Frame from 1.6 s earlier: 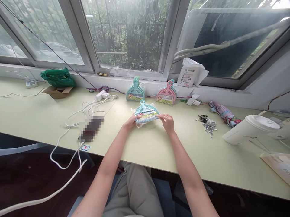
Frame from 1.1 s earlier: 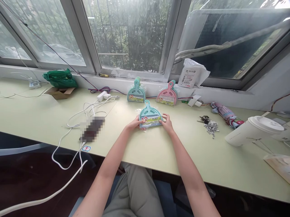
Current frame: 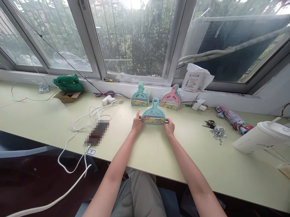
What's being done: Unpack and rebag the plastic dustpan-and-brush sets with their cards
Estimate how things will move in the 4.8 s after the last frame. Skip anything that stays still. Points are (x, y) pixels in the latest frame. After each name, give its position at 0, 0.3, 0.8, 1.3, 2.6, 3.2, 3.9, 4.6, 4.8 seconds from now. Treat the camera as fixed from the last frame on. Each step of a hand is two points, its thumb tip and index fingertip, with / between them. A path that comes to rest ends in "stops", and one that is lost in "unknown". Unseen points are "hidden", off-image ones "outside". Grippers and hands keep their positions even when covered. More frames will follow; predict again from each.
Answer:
bagged teal dustpan-and-brush set: (154, 115) (142, 107) (138, 97) stops
pink dustpan: (171, 99) (171, 99) (171, 99) (171, 99) (171, 100) (157, 119) (140, 109) (159, 112) (160, 116)
pink brush with white bristles: (171, 99) (171, 99) (171, 99) (171, 99) (171, 100) (157, 120) (141, 110) (159, 114) (160, 118)
colorful printed product card: (169, 106) (169, 106) (169, 106) (169, 106) (167, 106) (157, 132) (177, 134) (198, 129) (198, 129)
clear plastic bag: (171, 100) (171, 100) (171, 100) (171, 100) (170, 100) (157, 121) (138, 111) (158, 110) (155, 111)
left hand: (144, 120)/(140, 110) (135, 113)/(134, 109) (131, 104)/(129, 102) (132, 101)/(130, 98) (126, 100)/(124, 98) (153, 119)/(153, 118) (139, 113)/(139, 111) (154, 118)/(154, 113) (147, 114)/(153, 115)
right hand: (162, 121)/(163, 120) (152, 114)/(152, 113) (147, 105)/(148, 101) (146, 103)/(150, 96) (180, 104)/(180, 104) (171, 116)/(170, 116) (184, 121)/(183, 116) (166, 119)/(166, 120) (168, 119)/(170, 121)

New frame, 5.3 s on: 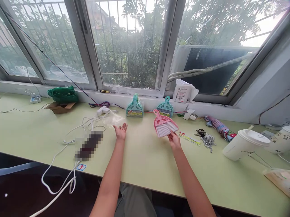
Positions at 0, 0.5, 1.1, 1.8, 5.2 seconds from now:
pink dustpan: (164, 125) (152, 132) (156, 133) (152, 133) (136, 135)
pink brush with white bristles: (165, 126) (152, 133) (153, 135) (151, 136) (169, 132)
clear plastic bag: (113, 120) (105, 118) stops
left hand: (116, 122)/(121, 122) (146, 126)/(148, 125) (150, 129)/(153, 126) (147, 130)/(151, 124) (128, 128)/(127, 130)
right hand: (170, 130)/(172, 130) (164, 131)/(165, 127) (154, 131)/(156, 130) (156, 130)/(155, 131) (167, 133)/(169, 130)

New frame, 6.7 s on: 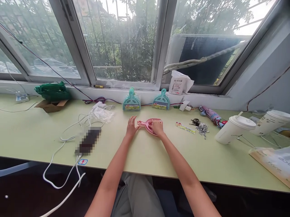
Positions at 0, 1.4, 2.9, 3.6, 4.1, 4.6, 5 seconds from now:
pink dustpan: (152, 128) (149, 126) (162, 136) (142, 121) (138, 119) (139, 119) (141, 120)
pink brush with white bristles: (151, 125) (147, 122) (161, 134) (143, 122) (138, 119) (139, 120) (140, 121)
colorful printed product card: (185, 128) (185, 128) (185, 128) (185, 128) (152, 126) (144, 124) (143, 124)
left hand: (139, 126)/(137, 116) (145, 130)/(147, 128) (150, 135)/(156, 134) (141, 123)/(138, 120) (135, 120)/(134, 116) unknown
right hand: (149, 125)/(149, 125) (150, 125)/(147, 126) (159, 132)/(157, 133) (168, 122)/(171, 119) (151, 128)/(151, 124) (141, 128)/(142, 121) (141, 129)/(142, 122)

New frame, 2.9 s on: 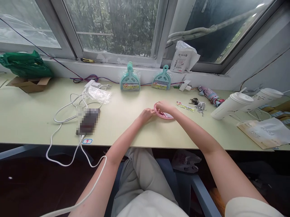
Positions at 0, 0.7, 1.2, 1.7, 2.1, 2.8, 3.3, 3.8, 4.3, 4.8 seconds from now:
pink dustpan: (164, 114) (144, 100) (139, 97) (141, 98) (142, 99) (148, 101) (151, 99) (151, 100) (148, 107) (145, 107)
pink brush with white bristles: (163, 112) (144, 101) (140, 98) (141, 99) (142, 99) (148, 102) (151, 100) (151, 101) (149, 107) (145, 107)
colorful printed product card: (185, 107) (185, 107) (153, 106) (146, 103) (146, 103) (151, 105) (154, 104) (155, 103) (153, 109) (150, 109)
clear plastic bag: (98, 94) (98, 94) (98, 94) (98, 94) (98, 94) (98, 94) (108, 102) (125, 99) (122, 101) (131, 97)
left hand: (152, 114)/(158, 113) (143, 102)/(139, 99) (137, 99)/(134, 95) unknown
right hand: (161, 111)/(159, 111) (170, 101)/(172, 98) (152, 107)/(152, 104) (144, 107)/(144, 100) (143, 108)/(144, 101) (151, 105)/(154, 102) (154, 104)/(157, 102) (155, 105)/(157, 102) (154, 109)/(154, 105) (149, 109)/(149, 105)

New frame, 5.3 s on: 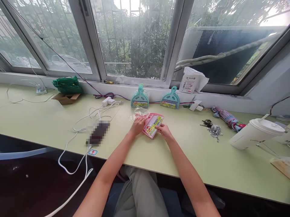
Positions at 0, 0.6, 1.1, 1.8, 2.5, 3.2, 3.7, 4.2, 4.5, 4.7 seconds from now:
pink dustpan: (151, 124) (151, 117) (155, 115) (153, 115) (153, 115) (148, 116) (150, 119) (148, 112) (139, 104) (138, 100)
pink brush with white bristles: (151, 124) (152, 118) (155, 116) (154, 115) (153, 116) (148, 117) (150, 120) (148, 113) (139, 105) (138, 101)
colorful printed product card: (154, 126) (155, 123) (157, 120) (156, 121) (155, 121) (149, 121) (150, 126) (148, 119) (139, 110) (138, 106)
clear plastic bag: (142, 118) (149, 114) (153, 115) (153, 115) (153, 116) (148, 118) (150, 121) (148, 113) (139, 105) (138, 101)
left hand: (145, 123)/(148, 118) (147, 120)/(148, 116) (152, 125)/(155, 124) (151, 124)/(151, 120) (150, 125)/(149, 117) (142, 121)/(144, 119) (146, 123)/(148, 122) (140, 119)/(140, 116) (131, 110)/(132, 108) (130, 107)/(128, 103)
right hand: (154, 126)/(156, 123) (155, 123)/(157, 120) (157, 122)/(160, 120) (157, 122)/(159, 120) (156, 122)/(158, 120) (162, 122)/(160, 118) (160, 123)/(163, 117) (157, 120)/(158, 118) (148, 110)/(148, 108) (145, 106)/(146, 101)

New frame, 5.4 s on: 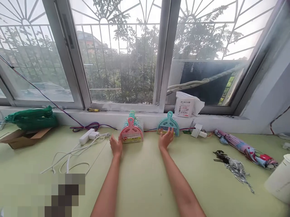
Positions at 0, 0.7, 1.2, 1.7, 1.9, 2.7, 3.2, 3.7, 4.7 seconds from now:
teal dustpan-and-brush set: (169, 125) (168, 127) (158, 159) (150, 155) (156, 155) (158, 167) (166, 158) (163, 158) (156, 172)
colorful printed product card: (165, 131) (166, 134) (161, 173) (156, 167) (162, 166) (169, 176) (178, 167) (173, 169) (219, 174)
clear plastic bag: (169, 126) (168, 128) (161, 166) (152, 165) (157, 166) (146, 175) (127, 170) (85, 191) (85, 191)
left hand: (119, 136)/(113, 133) (116, 139)/(116, 135) (152, 164)/(154, 162) (148, 165)/(144, 159) (148, 163)/(150, 161) (129, 157)/(130, 153) (113, 159)/(115, 156) (121, 163)/(109, 158) (149, 165)/(152, 166)
right hand: (163, 132)/(170, 128) (180, 135)/(180, 134) (177, 159)/(176, 160) (161, 173)/(160, 179) (166, 170)/(168, 168) (173, 178)/(174, 172) (181, 171)/(183, 167) (176, 169)/(180, 168) (174, 168)/(174, 173)

